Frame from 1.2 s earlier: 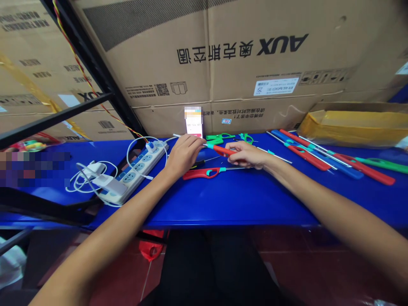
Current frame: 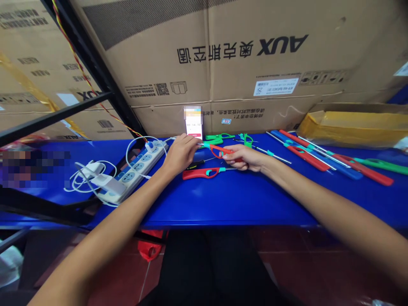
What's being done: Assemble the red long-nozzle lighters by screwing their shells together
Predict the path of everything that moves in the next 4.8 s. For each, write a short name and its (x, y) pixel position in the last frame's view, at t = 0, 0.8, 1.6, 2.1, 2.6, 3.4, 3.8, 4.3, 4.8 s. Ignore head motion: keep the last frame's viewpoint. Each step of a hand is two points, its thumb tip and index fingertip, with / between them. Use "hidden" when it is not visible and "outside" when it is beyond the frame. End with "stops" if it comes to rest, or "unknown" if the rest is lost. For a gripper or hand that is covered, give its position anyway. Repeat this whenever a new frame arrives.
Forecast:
left hand: (199, 146)/(202, 146) (199, 150)/(202, 149) (199, 151)/(201, 153) (197, 154)/(199, 157) (201, 151)/(204, 153) (204, 159)/(204, 158) (196, 150)/(197, 151) stops
right hand: (220, 159)/(223, 156) (227, 155)/(226, 147) (226, 153)/(222, 150) (224, 153)/(218, 152) (226, 151)/(219, 145) (229, 158)/(227, 155) (240, 141)/(237, 141) (234, 147)/(234, 147) (244, 135)/(242, 136)

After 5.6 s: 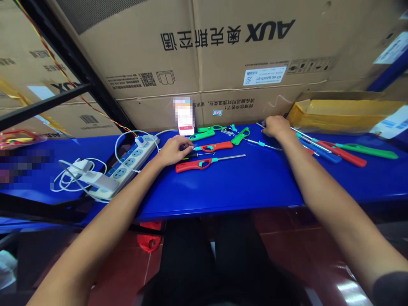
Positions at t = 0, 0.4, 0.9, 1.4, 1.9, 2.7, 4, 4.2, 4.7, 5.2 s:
red long-nozzle lighter: (281, 135) (279, 133) (215, 141) (199, 136) (196, 136) (191, 141) (200, 140) (200, 139) (200, 144) (200, 145)
left hand: (192, 148)/(193, 150) (192, 146)/(193, 148) (216, 161)/(217, 146) (197, 149)/(197, 144) (189, 151)/(193, 143) (184, 152)/(189, 146) (196, 154)/(202, 145) (196, 156)/(202, 145) (196, 157)/(197, 152) (193, 158)/(195, 153)

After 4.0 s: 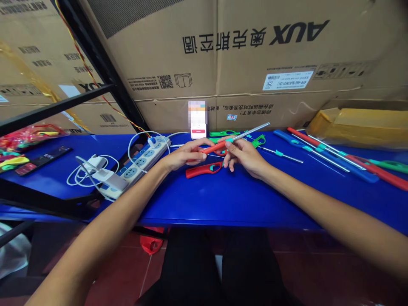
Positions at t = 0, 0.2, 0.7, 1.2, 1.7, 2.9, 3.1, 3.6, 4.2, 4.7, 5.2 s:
red long-nozzle lighter: (220, 146) (219, 145) (216, 150) (215, 151) (211, 147) (205, 142) stops
left hand: (208, 159)/(215, 150) (209, 161)/(215, 150) (208, 162)/(209, 156) (205, 162)/(207, 157) (202, 158)/(202, 152) (196, 154)/(197, 148) (196, 155)/(196, 150) (195, 155)/(196, 149) (195, 155)/(196, 150) (196, 152)/(203, 140) (198, 152)/(199, 144)
right hand: (222, 142)/(218, 143) (222, 143)/(218, 144) (210, 164)/(210, 162) (209, 172)/(205, 170) (209, 175)/(207, 176) unknown

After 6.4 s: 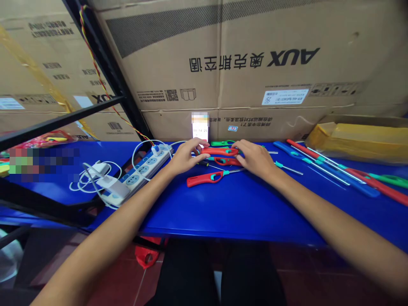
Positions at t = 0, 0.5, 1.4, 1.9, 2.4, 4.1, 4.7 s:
red long-nozzle lighter: (223, 151) (226, 151) (242, 148) (229, 164) (220, 165) stops
black and yellow screwdriver: (206, 164) (206, 164) (206, 162) (195, 147) (201, 135) (195, 144) hidden
left hand: (209, 155)/(209, 147) (207, 156)/(205, 147) (202, 164)/(207, 161) (193, 146)/(194, 142) (205, 122)/(199, 127) (203, 136)/(199, 136) unknown
right hand: (237, 154)/(232, 151) (227, 156)/(227, 150) (240, 153)/(242, 148) (229, 168)/(226, 162) (223, 167)/(218, 162) (226, 166)/(220, 163) (226, 166)/(221, 163)

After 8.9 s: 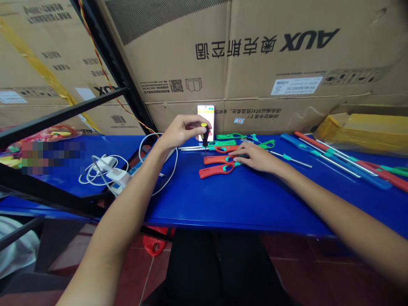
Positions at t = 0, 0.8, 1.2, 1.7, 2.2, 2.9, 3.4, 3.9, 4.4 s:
left hand: (212, 131)/(210, 130) (214, 124)/(210, 128) (215, 125)/(208, 135) (203, 121)/(211, 134) (206, 124)/(214, 130) (207, 128)/(212, 131) (210, 130)/(207, 127) (207, 124)/(212, 128) (209, 120)/(211, 127)

